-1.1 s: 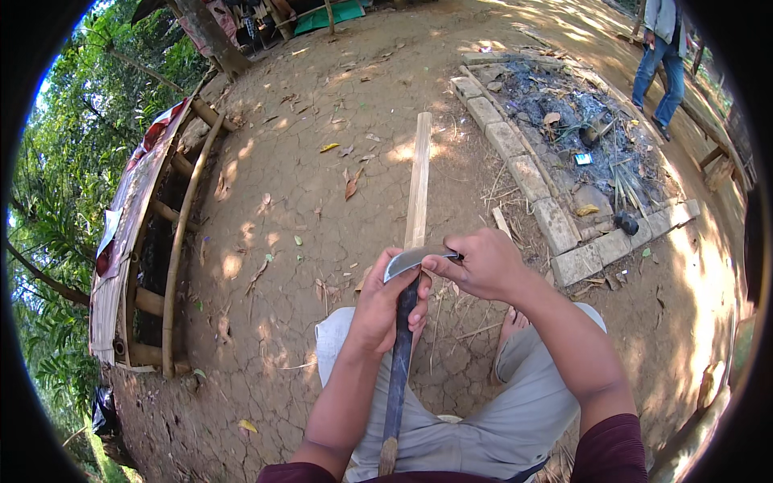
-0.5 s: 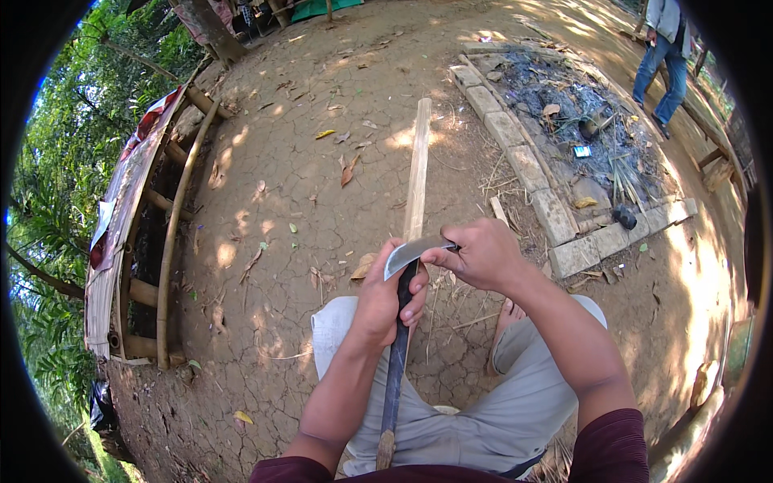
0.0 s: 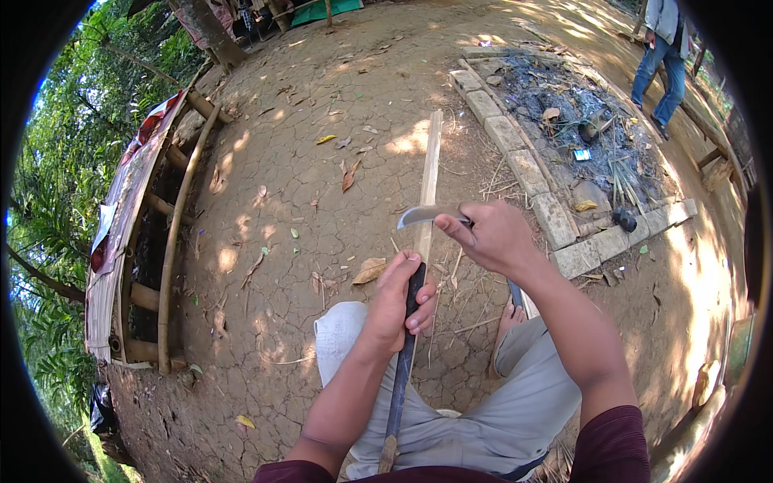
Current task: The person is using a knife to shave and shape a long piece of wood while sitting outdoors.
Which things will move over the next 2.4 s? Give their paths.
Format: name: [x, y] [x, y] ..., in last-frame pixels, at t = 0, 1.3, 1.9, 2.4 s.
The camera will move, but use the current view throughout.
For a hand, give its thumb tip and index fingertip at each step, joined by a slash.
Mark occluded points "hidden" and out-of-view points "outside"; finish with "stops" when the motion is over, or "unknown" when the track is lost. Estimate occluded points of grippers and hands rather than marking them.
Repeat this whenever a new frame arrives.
curved knife with black handle: [442, 214] [456, 192] [484, 143] [426, 248]
left hand: [412, 252]/[421, 267] [419, 256]/[434, 282] [416, 253]/[432, 269] [409, 258]/[424, 263]
right hand: [435, 225]/[474, 236] [448, 203]/[478, 214] [483, 146]/[505, 187] [425, 259]/[460, 261]

